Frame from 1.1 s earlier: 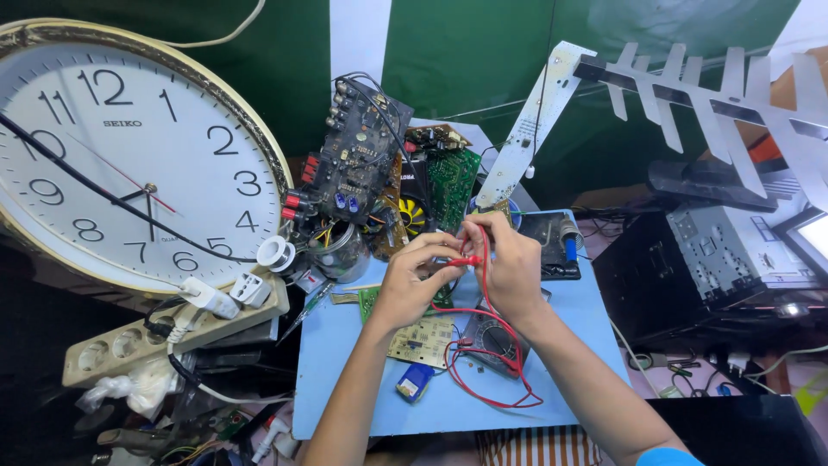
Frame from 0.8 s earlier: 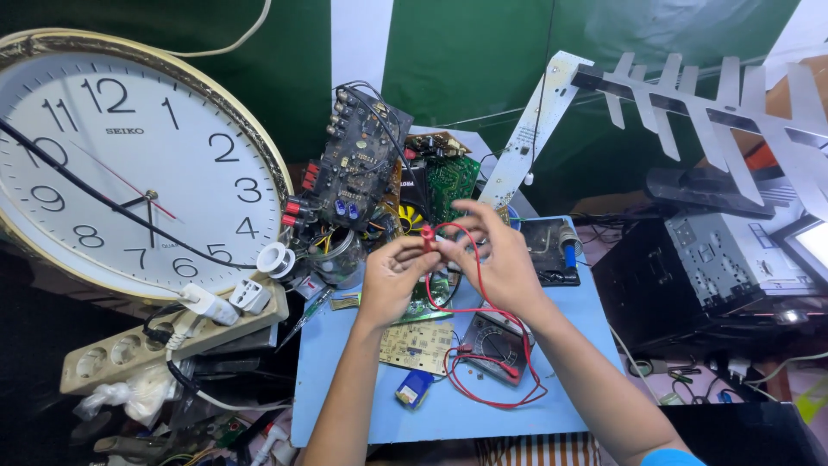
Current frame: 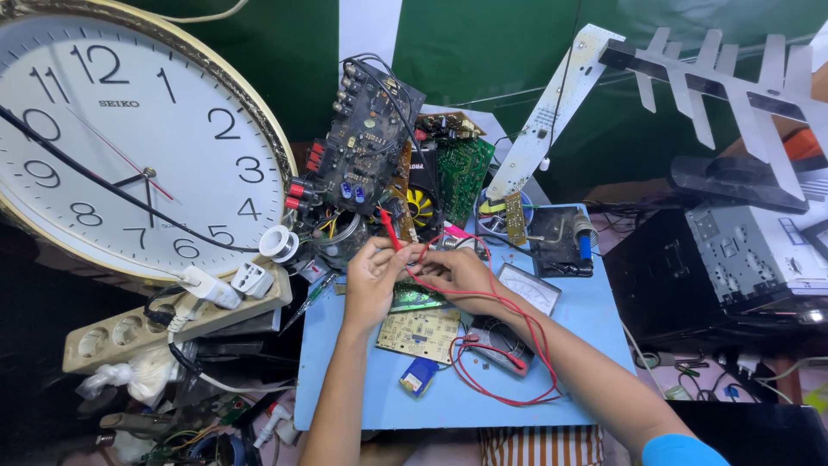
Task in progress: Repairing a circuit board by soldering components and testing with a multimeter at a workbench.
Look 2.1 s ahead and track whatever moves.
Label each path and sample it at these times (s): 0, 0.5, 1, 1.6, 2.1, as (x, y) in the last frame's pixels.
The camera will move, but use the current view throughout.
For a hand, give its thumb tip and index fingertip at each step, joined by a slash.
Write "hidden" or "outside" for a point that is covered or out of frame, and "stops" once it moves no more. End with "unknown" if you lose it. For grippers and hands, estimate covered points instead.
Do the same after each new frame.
red multimeter test probe: (391, 230) (395, 281) (388, 283) (395, 277) (401, 271)
red multimeter test probe: (422, 255) (440, 257) (423, 261) (423, 260) hidden
left hand: (408, 250)/(406, 244) (383, 284)/(385, 277) (373, 284)/(379, 280) (383, 278)/(386, 273) (394, 270)/(394, 265)
right hand: (422, 280)/(418, 272) (442, 273)/(444, 257) (427, 271)/(426, 265) (425, 273)/(427, 267) (438, 274)/(427, 268)

